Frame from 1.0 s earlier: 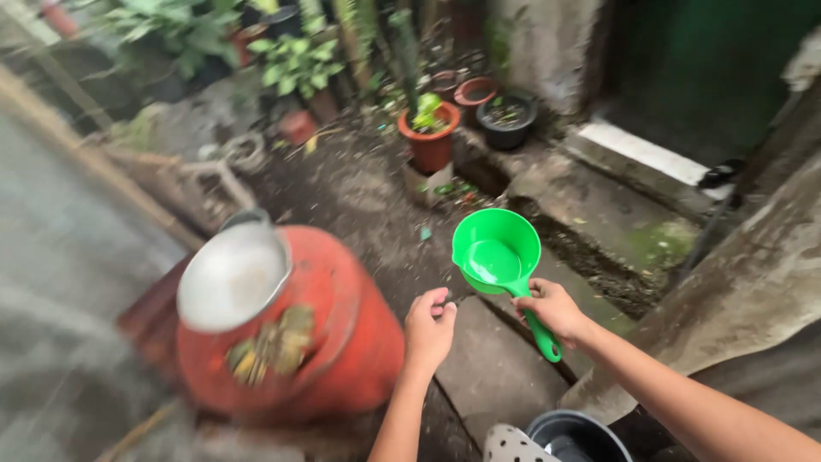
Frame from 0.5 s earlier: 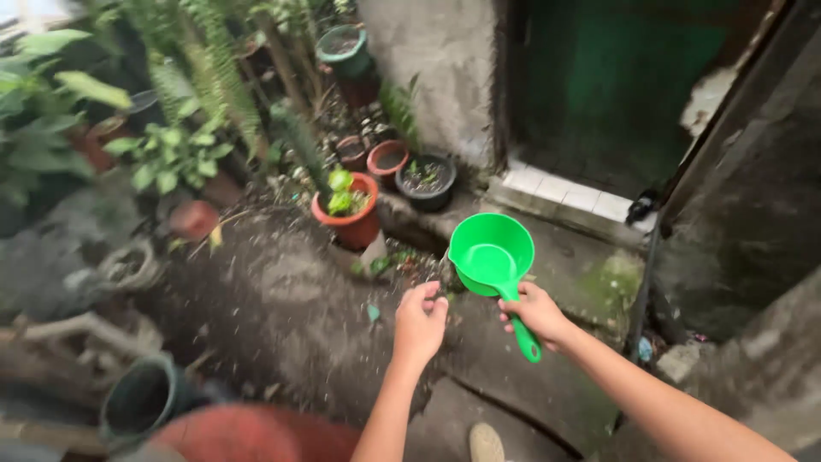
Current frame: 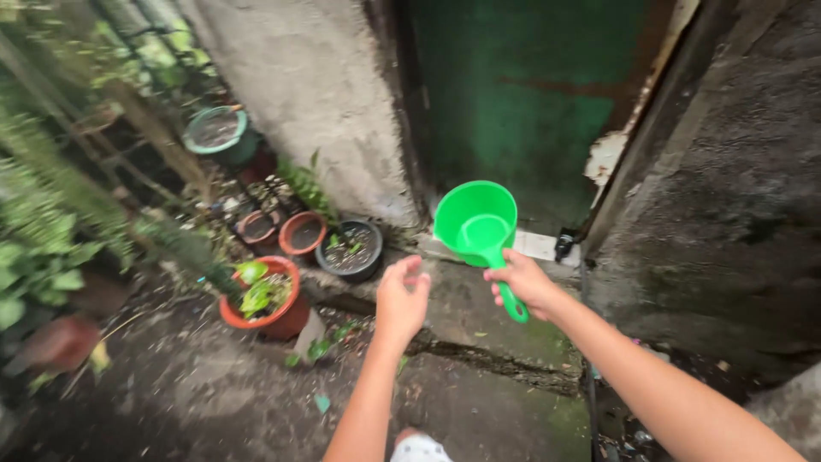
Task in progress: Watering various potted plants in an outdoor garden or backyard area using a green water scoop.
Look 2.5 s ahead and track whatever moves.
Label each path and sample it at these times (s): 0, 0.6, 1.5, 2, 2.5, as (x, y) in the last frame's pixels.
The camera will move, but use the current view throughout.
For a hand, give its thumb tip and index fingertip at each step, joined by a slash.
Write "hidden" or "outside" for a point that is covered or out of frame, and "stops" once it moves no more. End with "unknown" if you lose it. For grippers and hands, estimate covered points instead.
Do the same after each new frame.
green plastic water scoop: (478, 231) (512, 113) (552, 75) (539, 85) (506, 83)
dark green door: (532, 103) (567, 74) (607, 37) (621, 51) (613, 64)
left hand: (425, 277)/(418, 262) (421, 143)/(418, 129) (407, 90)/(405, 77) (445, 100)/(443, 87) (471, 104)/(467, 98)
right hand: (489, 274)/(487, 260) (515, 140)/(515, 139) (546, 98)/(551, 94) (542, 102)/(544, 105) (515, 93)/(519, 97)

